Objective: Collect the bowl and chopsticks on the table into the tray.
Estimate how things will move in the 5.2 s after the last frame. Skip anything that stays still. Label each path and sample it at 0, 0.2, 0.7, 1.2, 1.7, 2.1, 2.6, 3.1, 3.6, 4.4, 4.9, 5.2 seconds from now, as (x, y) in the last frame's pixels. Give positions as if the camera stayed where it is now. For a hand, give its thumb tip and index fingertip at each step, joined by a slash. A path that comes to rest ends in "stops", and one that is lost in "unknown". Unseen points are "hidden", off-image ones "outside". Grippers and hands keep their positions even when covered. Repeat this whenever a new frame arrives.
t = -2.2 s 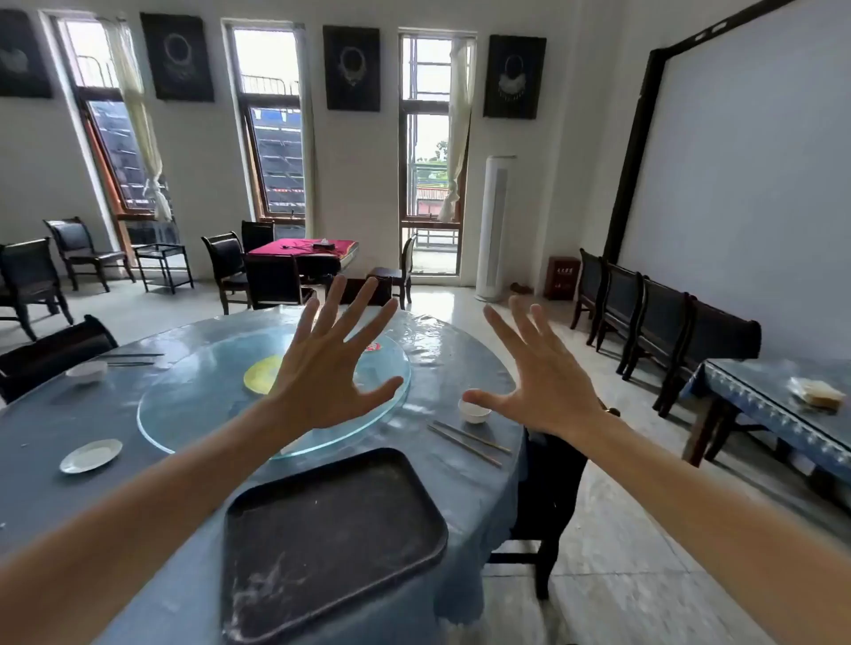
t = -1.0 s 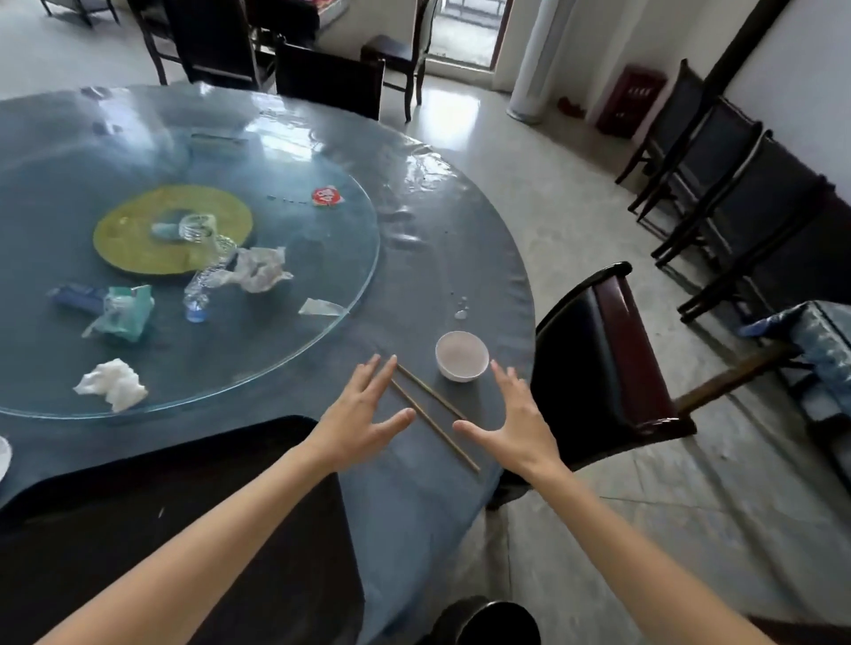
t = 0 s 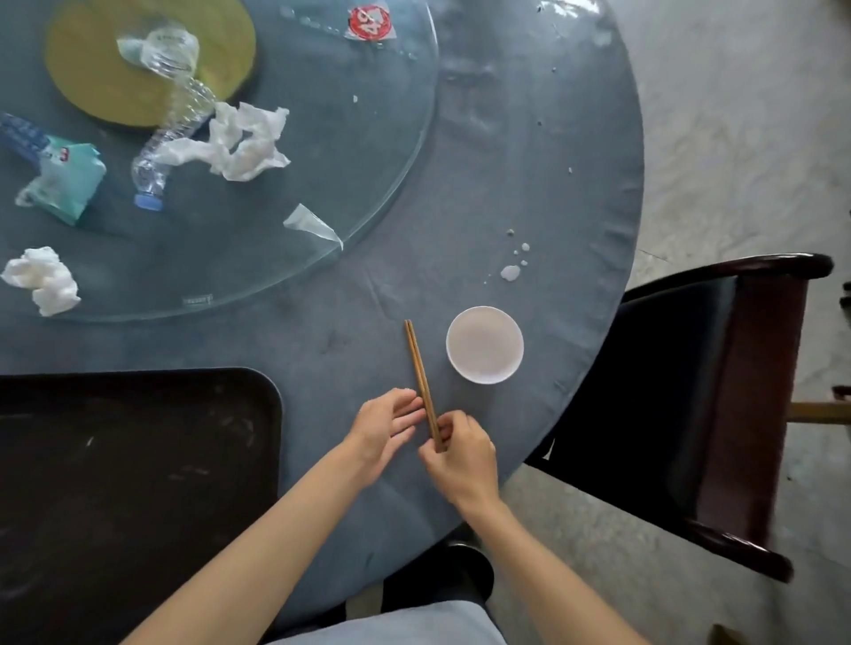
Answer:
wooden chopsticks: (427, 396) (429, 402) (411, 398) (317, 429) outside outside outside outside outside outside outside outside
small white bowl: (484, 344) (484, 344) (485, 340) (423, 357) (56, 592) outside outside outside outside outside outside outside
left hand: (408, 394)/(421, 397) (419, 395)/(431, 397) (414, 388)/(418, 381) (310, 419)/(318, 406) outside outside outside outside outside outside outside outside
right hand: (432, 448)/(437, 435) (433, 449)/(438, 434) (507, 364)/(506, 365) (440, 389)/(445, 355) (51, 639)/(64, 586) outside outside outside outside outside outside outside

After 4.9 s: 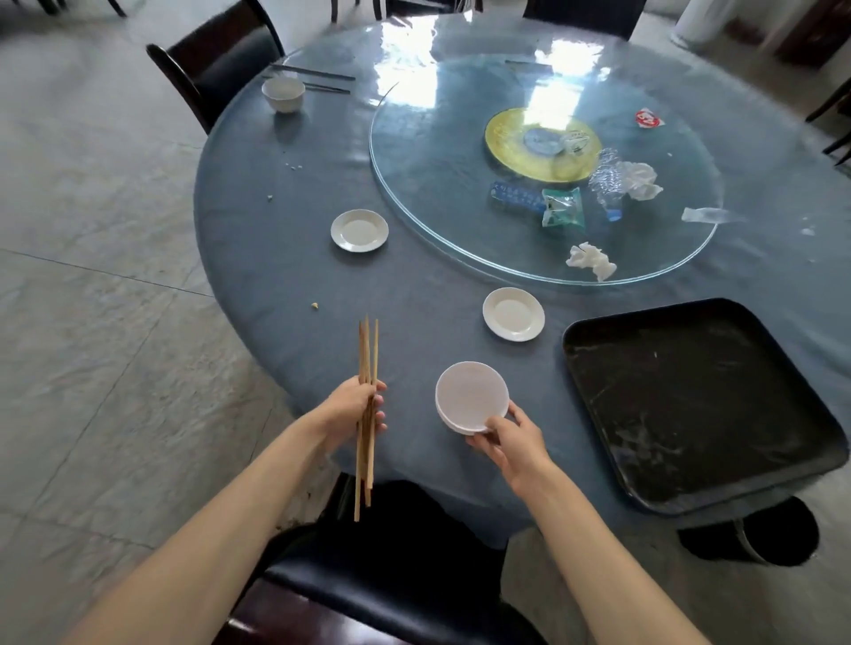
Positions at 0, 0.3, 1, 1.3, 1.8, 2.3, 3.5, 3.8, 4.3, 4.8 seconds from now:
wooden chopsticks: (366, 415) (311, 427) (100, 406) (120, 368) (198, 250) (172, 154) (241, 45) (295, 52) (305, 66) (308, 68)
small white bowl: (472, 395) (429, 403) (268, 374) (268, 342) (286, 263) (252, 153) (282, 71) (285, 84) stops
left hand: (372, 392)/(383, 390) (308, 382)/(327, 391) (99, 356)/(129, 361) (123, 320)/(150, 330) (205, 214)/(221, 230) (182, 129)/(194, 140) (262, 44)/(255, 47) (294, 66)/(296, 58) (304, 73)/(306, 68) (304, 73)/(305, 68)
right hand: (487, 429)/(495, 402) (447, 438)/(451, 407) (273, 403)/(287, 381) (272, 371)/(287, 352) (286, 282)/(306, 272) (253, 166)/(270, 161) (276, 78)/(291, 78) (282, 90)/(300, 87) stops

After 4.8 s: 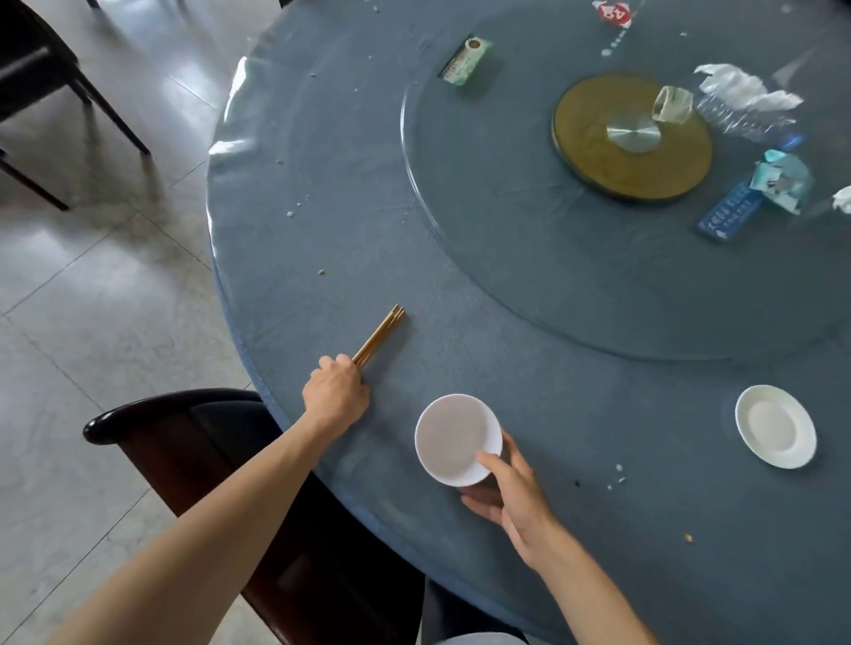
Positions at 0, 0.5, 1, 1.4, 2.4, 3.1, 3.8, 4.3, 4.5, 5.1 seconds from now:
wooden chopsticks: (346, 371) (375, 418) (448, 527) outside outside outside outside outside outside outside
small white bowl: (459, 439) (474, 442) (569, 559) outside outside outside outside outside outside outside
left hand: (355, 382)/(345, 377) (394, 404)/(388, 414) (484, 501)/(466, 526) outside outside outside outside outside outside outside
right hand: (479, 455)/(481, 425) (496, 466)/(503, 430) (586, 609)/(604, 561) outside outside outside outside outside outside outside

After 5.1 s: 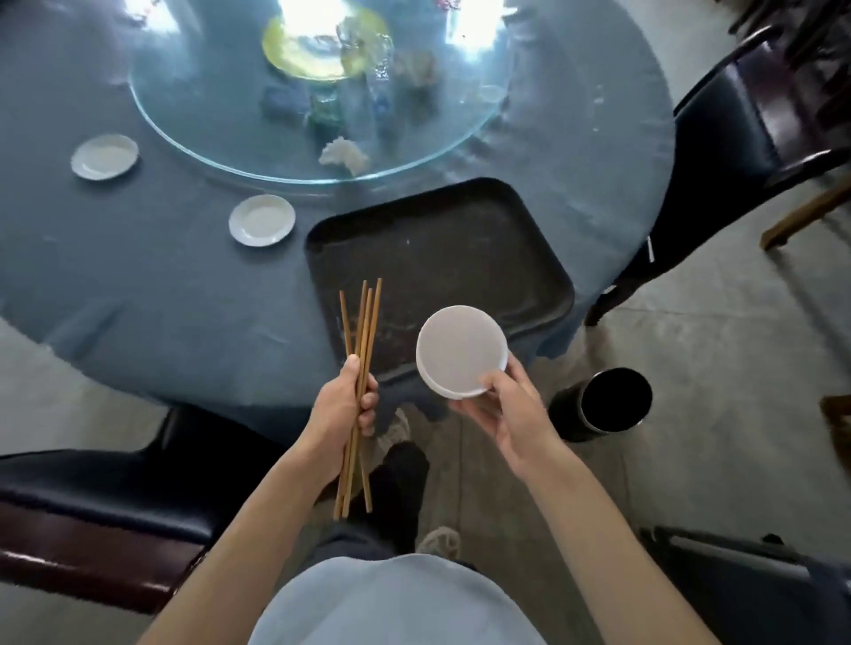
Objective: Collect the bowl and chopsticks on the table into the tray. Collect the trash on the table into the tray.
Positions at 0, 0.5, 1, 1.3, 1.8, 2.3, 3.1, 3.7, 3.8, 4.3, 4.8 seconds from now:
wooden chopsticks: (356, 396) (305, 300) (291, 262) (363, 208) (437, 205) (435, 215) (412, 270) (409, 280) stops
small white bowl: (461, 350) (364, 238) (347, 232) stops
left hand: (355, 355)/(377, 388) (292, 270)/(315, 288) (280, 234)/(303, 254) (385, 198)/(385, 223) (437, 194)/(449, 209) (447, 240)/(450, 241) (418, 277)/(395, 275) (407, 291)/(391, 283) (407, 292)/(391, 284) (322, 205)/(299, 193) (136, 203)/(143, 204)
right hand: (480, 381)/(484, 348) (386, 256)/(384, 234) (363, 243)/(372, 228) (388, 166)/(377, 168) (403, 181)/(410, 204) (414, 182)/(420, 194) (416, 265)/(414, 258) (418, 282)/(414, 274) (421, 280)/(417, 273) (368, 164)/(361, 159) (286, 200)/(301, 196)

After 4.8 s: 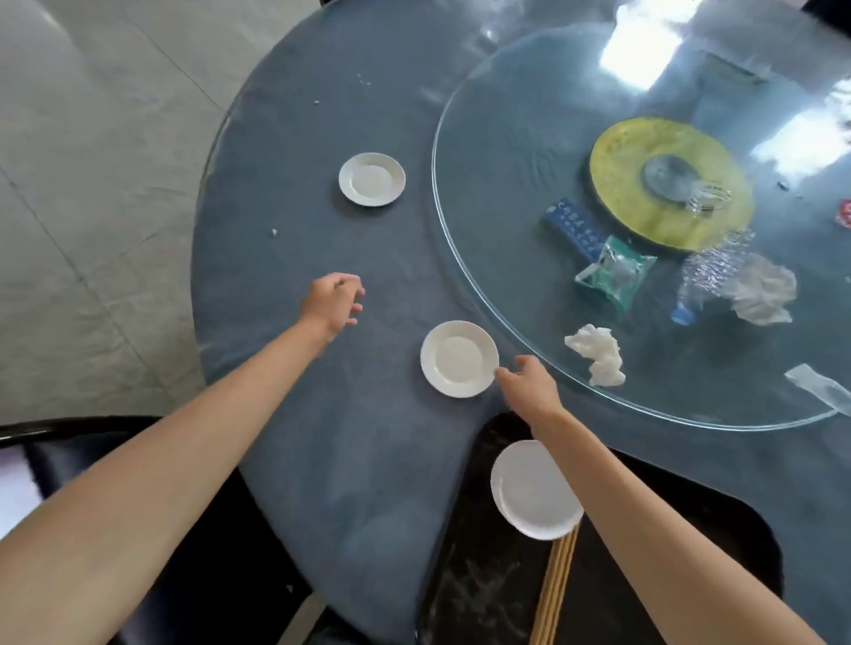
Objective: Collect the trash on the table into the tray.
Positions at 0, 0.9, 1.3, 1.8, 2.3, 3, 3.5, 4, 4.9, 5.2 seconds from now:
small white saucer: (459, 359) (376, 171) (372, 179) (374, 182) (462, 333) (493, 630) (482, 599) stops
small white saucer: (372, 180) (371, 179) (371, 179) (373, 180) (462, 338) outside (486, 618) hidden hidden hidden
left hand: (360, 284)/(365, 284) (343, 164)/(345, 154) (345, 175)/(344, 163) (343, 184)/(339, 171) (404, 335)/(404, 315) (451, 642)/(448, 620) (443, 614)/(441, 597) (454, 571)/(454, 545) (609, 387)/(610, 340) (606, 350)/(605, 340)
right hand: (500, 369)/(515, 360) (413, 183)/(409, 169) (405, 183)/(398, 176) (409, 186)/(407, 175) (526, 335)/(527, 321) outside/(552, 638) (538, 620)/(535, 601) (599, 615)/(586, 593) (617, 387)/(626, 353) (621, 362)/(614, 347)

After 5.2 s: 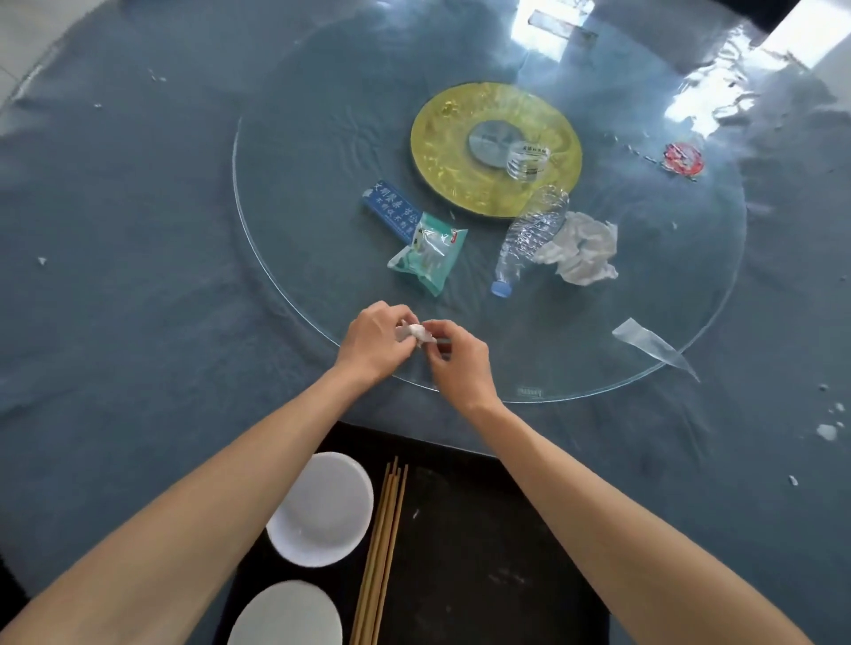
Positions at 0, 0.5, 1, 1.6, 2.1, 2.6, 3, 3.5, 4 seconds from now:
small crumpled white tissue: (416, 334) (381, 264) (426, 334) (474, 556) (472, 567) stops
teal plastic packet: (429, 251) (434, 252) (485, 317) (519, 535) (512, 526) stops
large crumpled white tissue: (581, 247) (581, 247) (581, 247) (581, 247) (581, 247) (581, 247) (594, 241) (540, 91) (514, 132)
clear plastic strip: (652, 344) (652, 344) (652, 344) (652, 344) (652, 344) (652, 344) (619, 268) (623, 113) hidden
clear plastic bottle label: (527, 161) (527, 161) (527, 161) (527, 161) (527, 161) (527, 161) (527, 161) (527, 161) (545, 154)
left hand: (411, 338)/(414, 327) (381, 265)/(375, 257) (431, 336)/(428, 328) (472, 571)/(476, 519) (568, 437)/(545, 368) (597, 298)/(611, 259) (574, 257)/(576, 253) (534, 149)/(528, 118) (521, 158)/(510, 145)
right hand: (430, 348)/(422, 333) (429, 261)/(463, 245) (484, 339)/(503, 326) (544, 564)/(554, 516) (614, 446)/(645, 395) (637, 332)/(633, 301) (623, 275)/(612, 265) (591, 149)/(608, 131) (537, 163)/(546, 144)

